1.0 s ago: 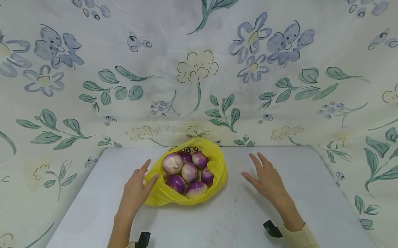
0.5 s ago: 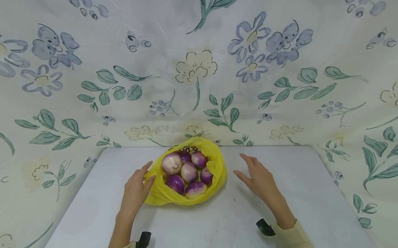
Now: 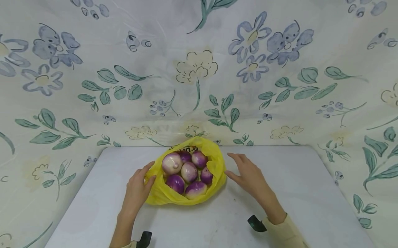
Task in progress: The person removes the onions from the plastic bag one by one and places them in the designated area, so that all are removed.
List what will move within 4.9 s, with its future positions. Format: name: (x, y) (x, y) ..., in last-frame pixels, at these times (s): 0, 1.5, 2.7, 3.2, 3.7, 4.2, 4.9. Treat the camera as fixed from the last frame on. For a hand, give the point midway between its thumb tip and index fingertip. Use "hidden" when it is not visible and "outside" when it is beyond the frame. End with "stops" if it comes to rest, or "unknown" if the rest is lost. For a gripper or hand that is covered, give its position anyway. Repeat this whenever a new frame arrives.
right hand: (216, 163) (192, 166) (195, 173) stops

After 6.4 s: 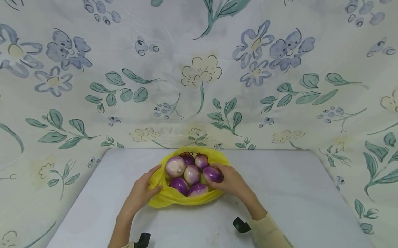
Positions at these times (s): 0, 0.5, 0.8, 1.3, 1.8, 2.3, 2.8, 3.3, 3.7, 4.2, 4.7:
purple onion: (213, 175) (214, 173) (216, 172) (222, 171) (229, 171) (235, 172) (240, 172) (243, 172) (244, 172) (244, 172) (243, 166)
right hand: (200, 174) (201, 173) (203, 171) (208, 170) (215, 170) (220, 171) (226, 170) (229, 170) (230, 171) (231, 170) (230, 164)

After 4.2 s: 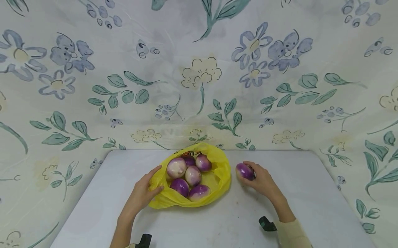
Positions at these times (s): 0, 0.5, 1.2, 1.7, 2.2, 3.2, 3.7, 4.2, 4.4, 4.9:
purple onion: (245, 172) (244, 166) (241, 164) stops
right hand: (232, 170) (231, 164) (228, 161) (228, 162) (229, 162) (227, 162) (227, 163) (229, 163) (229, 163) (226, 160)

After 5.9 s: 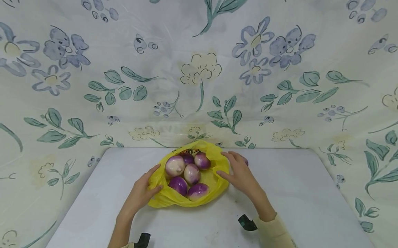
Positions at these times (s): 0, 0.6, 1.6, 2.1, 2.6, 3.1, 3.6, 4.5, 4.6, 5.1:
right hand: (209, 162) (201, 165) (189, 176) (187, 182) (185, 188) (185, 191) (185, 191) (187, 190) (187, 190) (191, 186)

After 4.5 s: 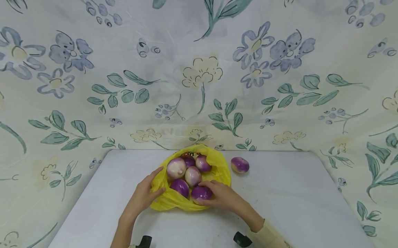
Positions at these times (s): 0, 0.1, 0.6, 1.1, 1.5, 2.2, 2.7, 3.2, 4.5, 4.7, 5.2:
purple onion: (201, 194) (202, 194) (204, 190) (206, 193) (207, 193) (214, 185) (219, 183) (225, 180) (246, 179) (250, 179) (258, 175)
right hand: (188, 192) (188, 192) (192, 188) (192, 192) (194, 191) (201, 184) (207, 182) (213, 179) (234, 178) (237, 177) (246, 174)

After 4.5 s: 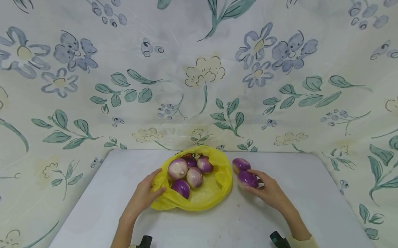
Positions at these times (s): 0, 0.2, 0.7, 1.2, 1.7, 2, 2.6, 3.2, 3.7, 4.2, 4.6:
purple onion: (248, 180) (251, 179) (259, 176) (261, 172) (262, 168) stops
right hand: (235, 178) (239, 178) (248, 174) (250, 170) (250, 165) (250, 164) (249, 164) (249, 163) (249, 163) (250, 162) (252, 161)

